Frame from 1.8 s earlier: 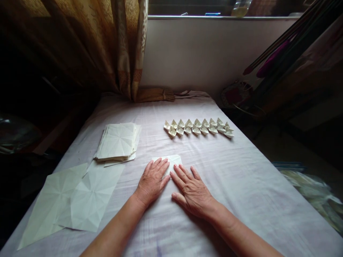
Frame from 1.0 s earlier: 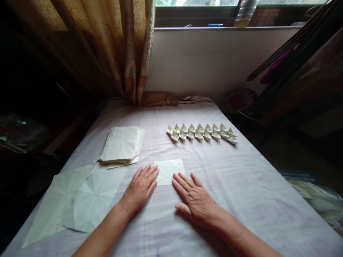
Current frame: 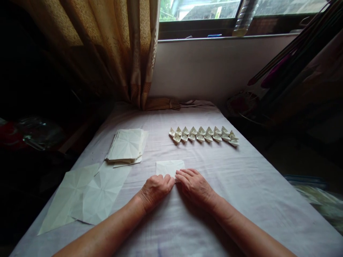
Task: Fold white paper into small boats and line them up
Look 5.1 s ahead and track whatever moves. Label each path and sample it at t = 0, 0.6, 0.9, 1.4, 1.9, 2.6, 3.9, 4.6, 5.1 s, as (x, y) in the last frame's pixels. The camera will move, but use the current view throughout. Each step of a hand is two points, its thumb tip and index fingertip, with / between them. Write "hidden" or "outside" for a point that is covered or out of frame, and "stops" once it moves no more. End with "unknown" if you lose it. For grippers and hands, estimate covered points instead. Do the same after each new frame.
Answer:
small folded white paper: (170, 172) (173, 173) (174, 180) (173, 171) stops
left hand: (166, 181)/(167, 186) (162, 174)/(165, 177) (162, 183)/(165, 181) (163, 177)/(163, 180) (163, 175)/(162, 178) (162, 174)/(161, 175) (167, 181)/(169, 172) (167, 180)/(169, 172) (164, 173)/(166, 169)
right hand: (182, 182)/(175, 179) (180, 186)/(173, 180) (187, 187)/(178, 183) (183, 175)/(181, 177) (182, 173)/(184, 178) (182, 172)/(183, 177) (182, 172)/(184, 177) (182, 172)/(183, 173) (179, 172)/(178, 169)

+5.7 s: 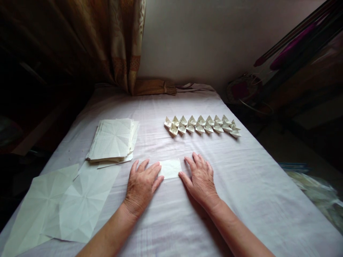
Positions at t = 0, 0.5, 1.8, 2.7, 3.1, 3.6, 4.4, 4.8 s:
small folded white paper: (170, 169) (167, 170) (168, 170) (168, 170) (170, 169) (168, 169) (168, 168) (166, 179)
left hand: (160, 175)/(162, 167) (162, 184)/(170, 173) (165, 199)/(168, 175) (160, 189)/(159, 177) (162, 176)/(160, 172) (155, 174)/(156, 171) (164, 173)/(161, 181) (156, 181)/(161, 179)
right hand: (183, 171)/(186, 159) (172, 190)/(170, 170) (174, 190)/(170, 170) (163, 190)/(161, 168) (177, 181)/(177, 161) (182, 189)/(177, 171) (174, 173)/(170, 172) (176, 176)/(169, 179)

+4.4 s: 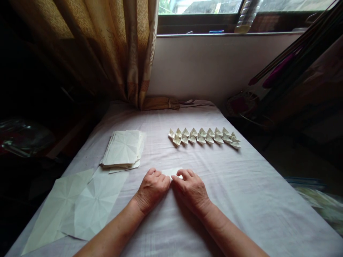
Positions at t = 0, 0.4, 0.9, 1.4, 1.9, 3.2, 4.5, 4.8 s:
small folded white paper: (171, 175) (170, 185) (170, 187) (168, 182) stops
left hand: (168, 179)/(165, 187) (161, 185)/(165, 184) (162, 192)/(166, 188) (161, 184)/(161, 188) (161, 181)/(161, 176) (167, 191)/(172, 183) (162, 204)/(166, 189) (162, 204)/(167, 188)
right hand: (177, 180)/(173, 180) (179, 183)/(172, 185) (182, 191)/(175, 188) (177, 184)/(177, 188) (176, 180)/(177, 186) (177, 179)/(174, 177) (178, 184)/(175, 178) (169, 193)/(164, 178)

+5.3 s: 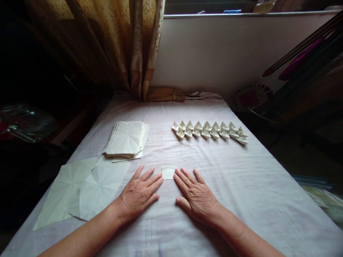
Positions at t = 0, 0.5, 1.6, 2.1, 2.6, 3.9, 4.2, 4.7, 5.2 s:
small folded white paper: (169, 173) (171, 172) (171, 173) (170, 172) (171, 172) (171, 174) (172, 173) (167, 161) (168, 166)
left hand: (160, 195)/(165, 181) (171, 189)/(174, 172) (172, 197)/(173, 178) (163, 188)/(165, 176) (166, 176)/(166, 178) (161, 177)/(166, 167) (163, 177)/(168, 177) (154, 167)/(164, 161) (158, 173)/(166, 170)
right hand: (178, 199)/(173, 177) (176, 198)/(173, 175) (171, 199)/(170, 177) (179, 198)/(176, 177) (181, 199)/(178, 178) (178, 181)/(178, 178) (179, 177)/(176, 179) (176, 177)/(174, 162) (175, 174)/(171, 169)

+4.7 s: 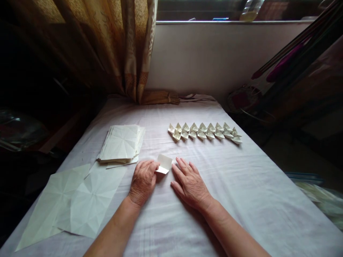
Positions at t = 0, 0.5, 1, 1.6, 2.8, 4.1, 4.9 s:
left hand: (151, 171)/(160, 165) (155, 178)/(163, 174) (158, 178)/(159, 179) (160, 174)/(157, 179) stops
right hand: (174, 180)/(171, 165) (172, 177)/(167, 173) (169, 176)/(167, 177) (172, 173)/(170, 175) (172, 181)/(165, 175) (172, 179)/(166, 175) (170, 181)/(164, 175)

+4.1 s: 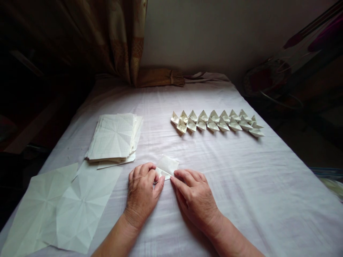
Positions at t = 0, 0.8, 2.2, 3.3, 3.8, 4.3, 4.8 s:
left hand: (161, 176)/(158, 182) (161, 175)/(159, 181) (158, 175)/(156, 177) (155, 198)/(161, 183) (154, 197)/(158, 186) (159, 182)/(163, 180) (166, 178)/(162, 183)
right hand: (176, 183)/(170, 177) (174, 185)/(167, 177) (173, 185)/(166, 177) (176, 186)/(169, 177) (176, 186)/(169, 177) (169, 189)/(164, 179) (181, 178)/(172, 168)

